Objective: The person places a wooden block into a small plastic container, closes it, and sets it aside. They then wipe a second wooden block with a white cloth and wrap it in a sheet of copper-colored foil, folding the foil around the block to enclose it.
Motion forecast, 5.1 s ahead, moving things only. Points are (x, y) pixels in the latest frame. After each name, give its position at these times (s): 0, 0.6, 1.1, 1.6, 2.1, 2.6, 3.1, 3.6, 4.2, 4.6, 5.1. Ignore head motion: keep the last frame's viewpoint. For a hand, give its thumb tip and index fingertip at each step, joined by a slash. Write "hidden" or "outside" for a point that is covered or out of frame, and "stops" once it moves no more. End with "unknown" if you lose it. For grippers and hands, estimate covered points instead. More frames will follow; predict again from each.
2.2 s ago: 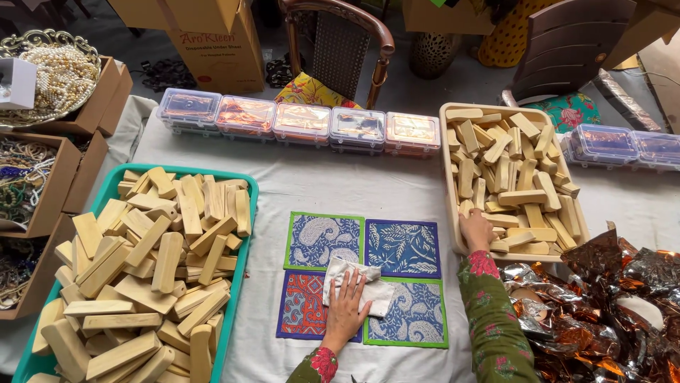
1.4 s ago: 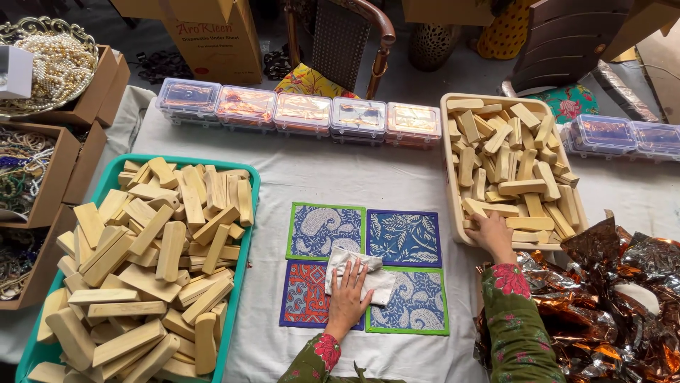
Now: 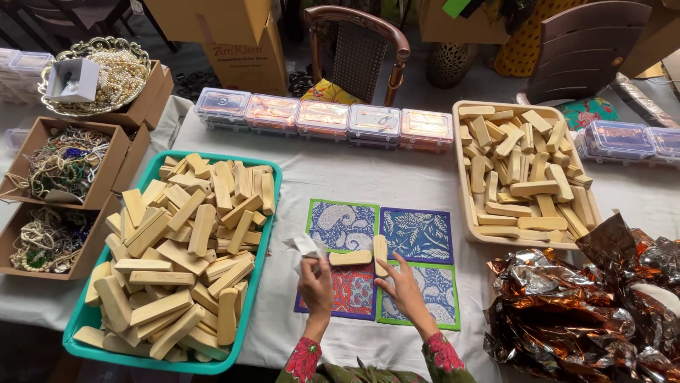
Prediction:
white cloth: (307, 249) (401, 276) (403, 265) (391, 256) (388, 271) (389, 260) (383, 282) (395, 266) (386, 276) (406, 265) (372, 281)
pale wooden block: (351, 257) (352, 257) (384, 260) (390, 276) (371, 265) (390, 286) (367, 259) (399, 289) (368, 273) (406, 297) (365, 258)
left hand: (321, 260)/(316, 266) (366, 265)/(366, 250) (383, 276)/(377, 261) (388, 291)/(386, 278) (370, 266)/(371, 259) (392, 299)/(387, 279) (374, 271)/(357, 242) (403, 302)/(392, 282) (371, 280)/(367, 264) (405, 311)/(401, 292) (379, 285)/(353, 252)
right hand: (374, 285)/(377, 261) (428, 279)/(414, 266) (425, 267)/(409, 255) (407, 256)/(390, 250) (397, 264)/(387, 262) (407, 260)/(390, 258) (385, 273)/(380, 266) (409, 262)/(398, 258) (397, 265)/(388, 263) (422, 260)/(411, 252) (381, 272)/(372, 267)

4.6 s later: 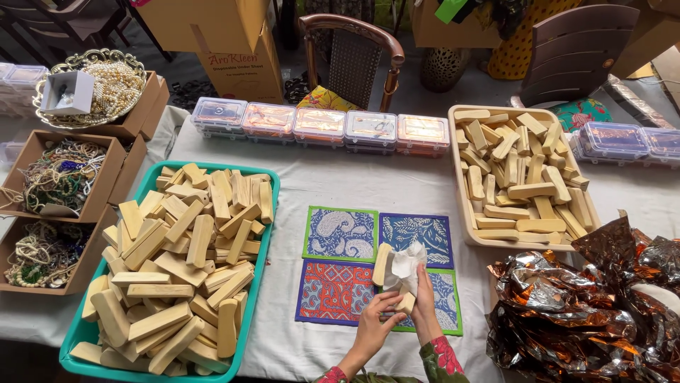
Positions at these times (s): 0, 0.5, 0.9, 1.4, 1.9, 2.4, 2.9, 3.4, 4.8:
white cloth: (405, 268) (371, 286) (404, 276) (379, 279) (407, 273) (405, 263) (406, 259) (382, 272) (405, 263)
pale wooden block: (406, 301) (364, 263) (397, 299) (386, 265) (397, 256) (364, 257) stops
pale wooden block: (381, 264) (381, 264) (381, 264) (381, 264) (379, 261) (337, 255) (404, 284) (369, 258) (400, 284)
left hand: (405, 315)/(401, 296) (378, 290)/(351, 256) (386, 301)/(391, 292) (389, 304)/(374, 273) (391, 284)/(382, 262) (338, 270)/(331, 257) (407, 317)/(405, 290) (384, 286)/(360, 244) (388, 293)/(387, 285)
right hand: (421, 263)/(409, 255) (380, 276)/(370, 272) (419, 270)/(409, 269) (394, 273)/(382, 266) (419, 269)/(411, 270) (421, 263)/(408, 256) (424, 261)/(402, 256) (389, 269)/(382, 261) (422, 264)/(414, 258)

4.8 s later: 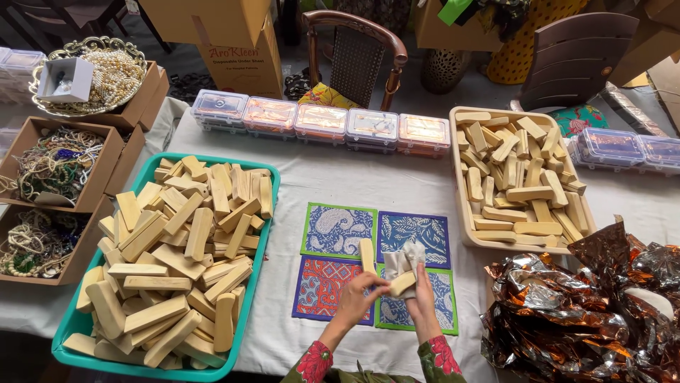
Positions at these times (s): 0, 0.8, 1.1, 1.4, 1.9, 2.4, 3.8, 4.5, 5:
white cloth: (404, 263) (381, 278) (401, 264) (381, 265) (375, 276) (399, 271) (394, 267) (460, 271) (461, 277)
pale wooden block: (402, 283) (372, 272) (400, 292) (388, 279) (360, 266) (396, 300) (382, 288) (341, 282) (346, 284)
left hand: (387, 292)/(386, 284) (365, 266)/(364, 254) (395, 309)/(393, 297) (390, 302)/(366, 264) (370, 274)/(348, 239) (390, 313)/(389, 299) (384, 300)/(378, 278) (343, 286)/(337, 282) (344, 287)/(346, 286)
right hand: (420, 264)/(412, 258) (388, 272)/(380, 268) (417, 267)/(408, 261) (402, 268)/(385, 261) (386, 272)/(377, 267) (417, 271)/(408, 266) (403, 274)/(397, 272) (425, 278)/(450, 264) (362, 281)/(384, 256)

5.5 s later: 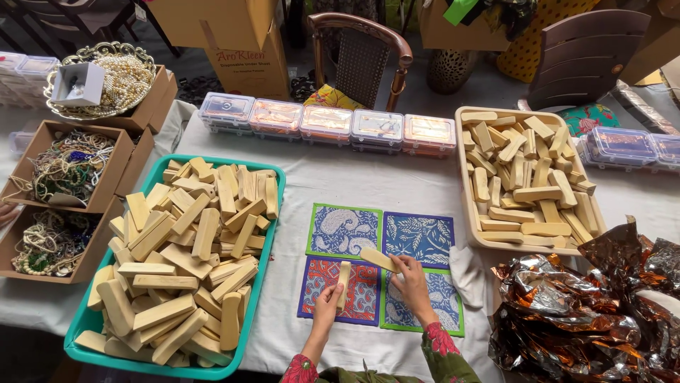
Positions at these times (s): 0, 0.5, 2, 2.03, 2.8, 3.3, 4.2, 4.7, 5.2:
pale wooden block: (379, 259) (376, 266) (385, 268) (385, 268) (383, 270) stops
pale wooden block: (343, 285) (372, 280) (384, 275) (384, 275) (383, 277) (380, 276) (382, 280) stops
left hand: (340, 284)/(344, 287) (368, 287)/(368, 280) (370, 275)/(376, 257) (370, 275)/(375, 257) (368, 278)/(370, 260) (367, 278)/(372, 261) (374, 278)/(368, 269) (368, 288)/(371, 266) (369, 291)/(366, 267)
right hand: (393, 275)/(391, 253) (381, 279)/(382, 259) (397, 282)/(396, 263) (398, 282)/(396, 264) (431, 263)/(447, 249) (394, 284)/(389, 264) (393, 282)/(394, 269) (395, 289)/(391, 266) (394, 290)/(394, 264)

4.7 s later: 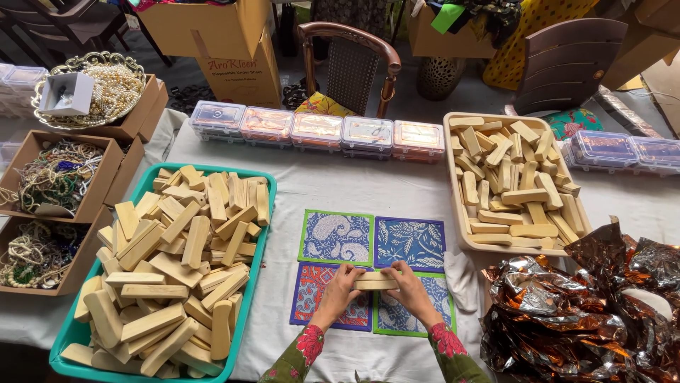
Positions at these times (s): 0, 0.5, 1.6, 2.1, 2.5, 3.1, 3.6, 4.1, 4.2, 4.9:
left hand: (360, 293)/(362, 270) (361, 296)/(357, 271) (358, 286)/(365, 267) (356, 285)/(362, 267) (357, 285)/(363, 266) (347, 306)/(337, 278) stops
right hand: (386, 293)/(383, 270) (386, 294)/(385, 268) (387, 289)/(384, 271) (387, 290)/(384, 271) (389, 289)/(385, 271) (401, 284)/(420, 258) (524, 318)/(536, 310) (540, 338)/(544, 338) (546, 335)/(552, 337) (529, 315)/(543, 327)

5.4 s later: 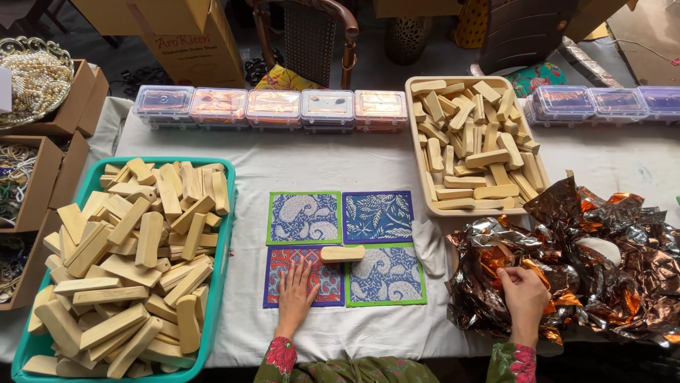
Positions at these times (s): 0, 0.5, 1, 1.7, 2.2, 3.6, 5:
copper-colored foil sheet: hidden hidden hidden (495, 241) (495, 241) (503, 196) (369, 246)
smooth white oval stone: (493, 259) (493, 259) (493, 259) (493, 259) (498, 258) (511, 267) (495, 265)
left hand: (320, 285)/(309, 260) (320, 284)/(309, 259) (321, 282)/(309, 259) (320, 283)/(310, 261) (309, 274)/(307, 264) (475, 209)/(476, 195) (346, 254)/(343, 240)
right hand: (497, 270)/(504, 273) (521, 277)/(521, 287) (488, 272)/(492, 277) (507, 248)/(515, 251) (500, 255)/(513, 250) (495, 277)/(523, 267) (378, 245)/(379, 239)

